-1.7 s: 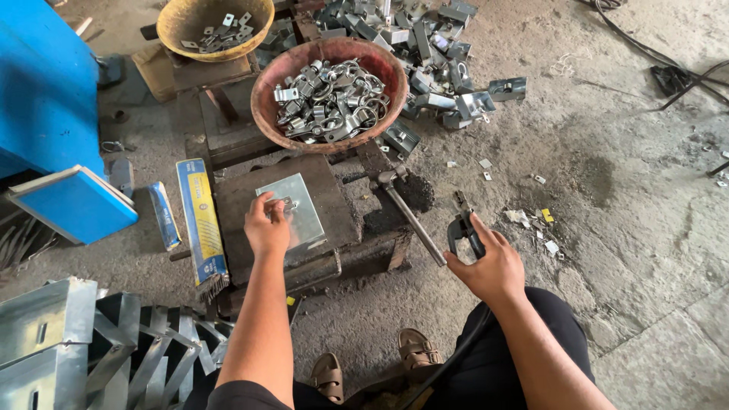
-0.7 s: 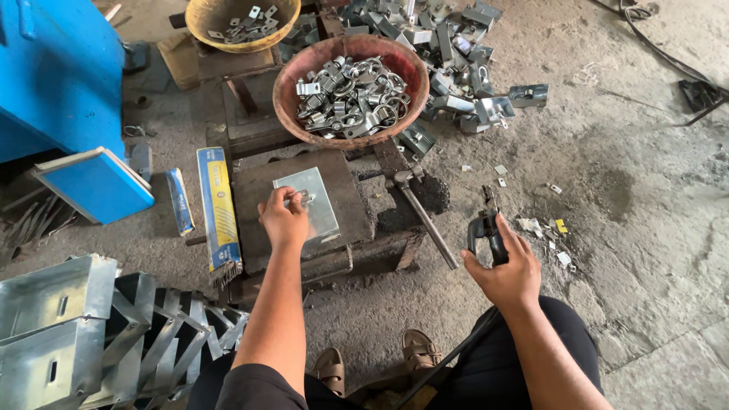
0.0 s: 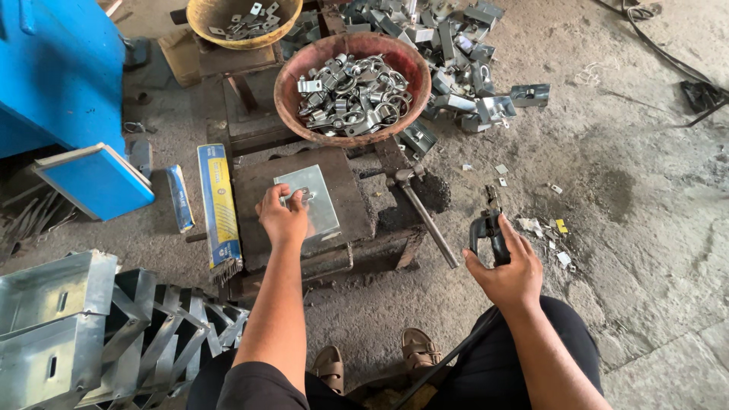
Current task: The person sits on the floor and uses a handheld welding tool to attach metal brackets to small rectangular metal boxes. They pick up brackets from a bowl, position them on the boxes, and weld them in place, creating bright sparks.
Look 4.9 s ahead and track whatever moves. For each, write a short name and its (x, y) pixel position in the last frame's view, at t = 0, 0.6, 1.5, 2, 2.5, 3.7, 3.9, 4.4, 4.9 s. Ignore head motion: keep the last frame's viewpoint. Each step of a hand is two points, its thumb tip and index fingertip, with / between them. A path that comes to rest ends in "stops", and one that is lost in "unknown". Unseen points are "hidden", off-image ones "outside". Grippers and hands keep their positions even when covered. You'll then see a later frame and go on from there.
black welding electrode holder: (490, 231) (484, 232) (477, 241) hidden hidden (480, 233) (484, 238) (478, 230) (477, 234)
left hand: (299, 194)/(287, 190) (299, 194)/(286, 188) (293, 190)/(278, 186) (287, 189)/(271, 182) (296, 190)/(284, 189) (300, 193)/(287, 188) (299, 193)/(287, 188) (299, 192)/(287, 188) (303, 193)/(293, 188)
right hand: (467, 254)/(504, 215) (464, 257)/(499, 217) (456, 255)/(485, 223) unknown

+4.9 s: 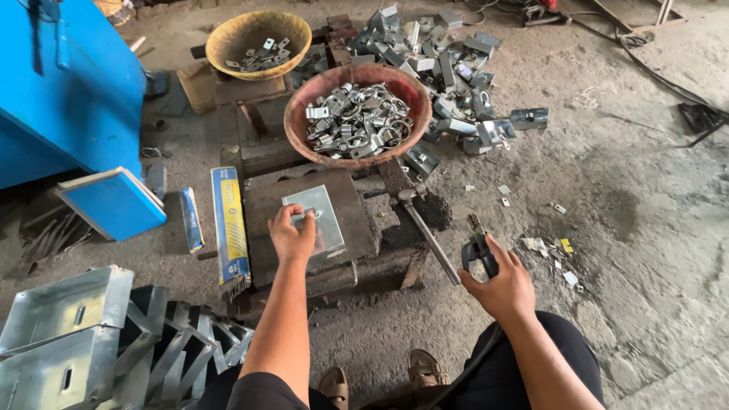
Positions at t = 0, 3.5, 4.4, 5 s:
black welding electrode holder: (478, 251) hidden hidden (484, 270)
left hand: (310, 213)/(301, 208) (214, 357)/(205, 338) (263, 316)/(262, 302) (307, 286)/(301, 279)

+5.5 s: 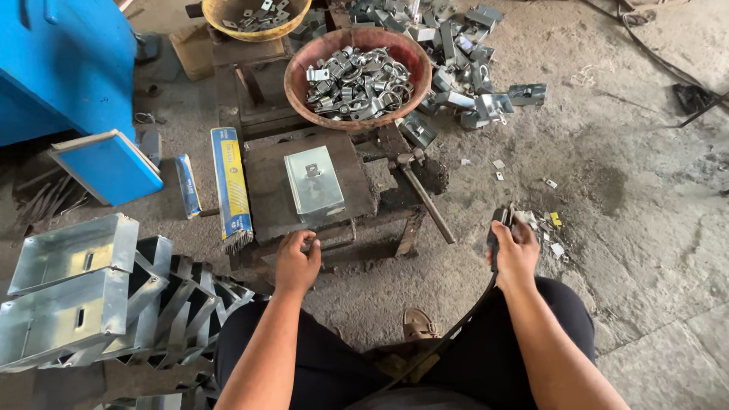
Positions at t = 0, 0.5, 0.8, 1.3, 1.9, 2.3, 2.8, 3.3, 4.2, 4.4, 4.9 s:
black welding electrode holder: (500, 231) (494, 223) (501, 233) (489, 221) (492, 218) (495, 219) (490, 219) (506, 222) (450, 212) (435, 211) (402, 199)
left hand: (317, 242)/(312, 235) (321, 241)/(317, 235) (320, 241)/(316, 236) (323, 241)/(320, 237) (325, 241)/(322, 240) (326, 242)/(323, 240) (324, 241)/(321, 239) (321, 232)/(317, 228) (312, 165)/(310, 163) (310, 166)/(310, 165) (305, 167)/(304, 163)
right hand: (491, 223)/(504, 213) (472, 236)/(505, 207) (495, 223)/(508, 214) (469, 238)/(503, 209) (474, 237)/(506, 209) (474, 238)/(507, 208) (470, 235)/(502, 209) (486, 225)/(515, 205) (461, 200)/(447, 205) (442, 202)/(436, 194) (395, 218)/(409, 188)

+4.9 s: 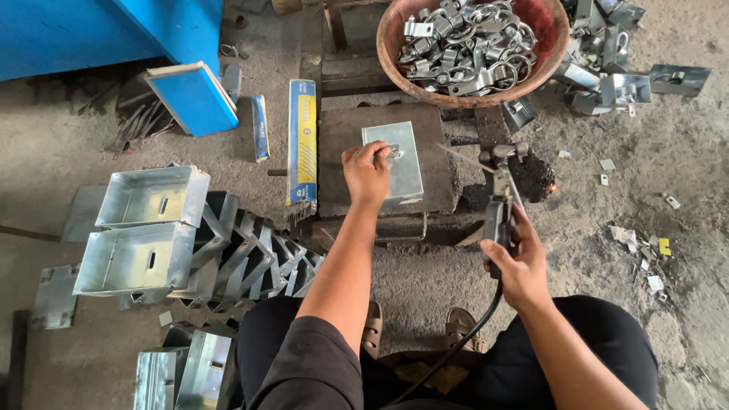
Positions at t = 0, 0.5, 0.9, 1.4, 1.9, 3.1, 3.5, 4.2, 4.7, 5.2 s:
black welding electrode holder: (498, 219) (475, 214) (476, 217) (476, 217) (473, 218) (472, 219) (479, 216) (472, 217) (471, 218) (480, 217)
left hand: (385, 150)/(385, 145) (386, 151)/(386, 146) (388, 151)/(387, 145) (388, 151)/(386, 148) (389, 150)/(386, 147) (381, 154)/(384, 147) (387, 151)/(385, 146) (388, 152)/(369, 135) (389, 149)/(367, 133) (389, 151)/(385, 144)
right hand: (485, 242)/(509, 204) (457, 227)/(490, 194) (461, 233)/(486, 199) (461, 234)/(485, 200) (459, 235)/(483, 201) (459, 236)/(481, 201) (466, 230)/(491, 197) (456, 237)/(483, 199) (456, 237)/(484, 200) (466, 233)/(489, 199)

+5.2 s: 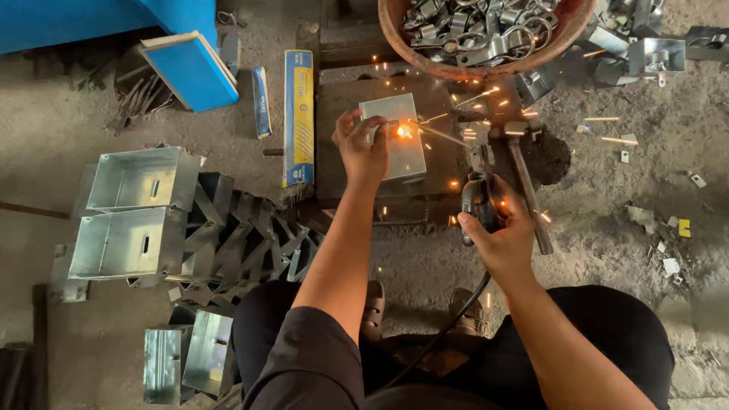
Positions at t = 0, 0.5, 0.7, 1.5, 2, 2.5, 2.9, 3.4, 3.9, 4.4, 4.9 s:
black welding electrode holder: (478, 198) (470, 199) (471, 199) (464, 197) (488, 188) (520, 189) (571, 201) (551, 197) (512, 190) (483, 207) (474, 217)
rectangular metal box: (393, 138) (393, 138) (393, 138) (393, 138) (393, 138) (393, 138) (386, 140) (383, 144) (394, 165) (386, 168) (387, 169)
small metal bracket with ring: (398, 130) (394, 131) (394, 132) (392, 131) (390, 131) (390, 131) (383, 155) (380, 163) (396, 161) (387, 164) hidden
left hand: (385, 128)/(381, 120) (382, 129)/(381, 124) (384, 130)/(382, 125) (379, 129)/(378, 124) (350, 130)/(339, 123) (433, 171)/(369, 158) (359, 164)/(378, 156) (348, 189)/(406, 172) (365, 198)/(360, 130) (347, 205)/(341, 141) (346, 207)/(343, 142)
right hand: (462, 216)/(489, 179) (454, 217)/(480, 180) (453, 217)/(479, 180) (448, 218)/(476, 179) (482, 198)/(501, 167) (550, 184)/(507, 182) (595, 183)/(564, 181) (571, 178)/(551, 182) (495, 206)/(517, 174) (467, 227)/(491, 195) (463, 236)/(486, 204)

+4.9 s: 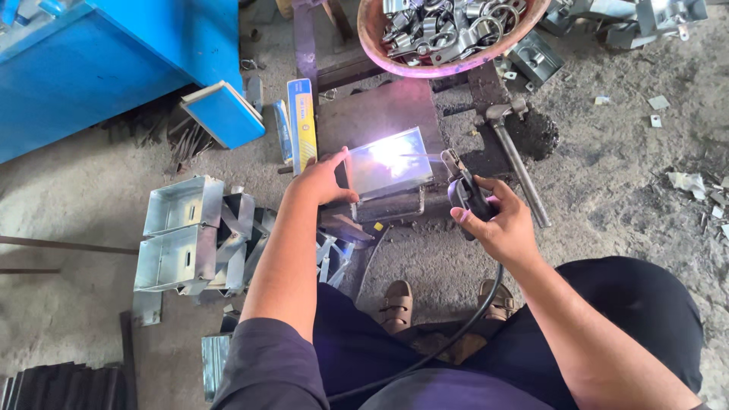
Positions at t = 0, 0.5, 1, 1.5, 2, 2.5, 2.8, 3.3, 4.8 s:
black welding electrode holder: (466, 194) (468, 196) (469, 193) (468, 192) (471, 193) (468, 184) (357, 242) (343, 237) (338, 239)
left hand: (354, 205)/(345, 147) (355, 205)/(345, 145) (357, 204)/(346, 144) (357, 204)/(346, 145) (360, 204)/(345, 143) (415, 248)/(410, 233) (431, 263)/(434, 247) (416, 259)/(425, 250) (409, 263)/(414, 249)
right hand: (455, 213)/(478, 181) (460, 213)/(476, 184) (461, 209)/(475, 183) (460, 209)/(472, 184) (468, 205)/(480, 178) (471, 218)/(481, 164) (375, 272)/(360, 246) (356, 267)/(344, 242) (348, 262)/(338, 236)

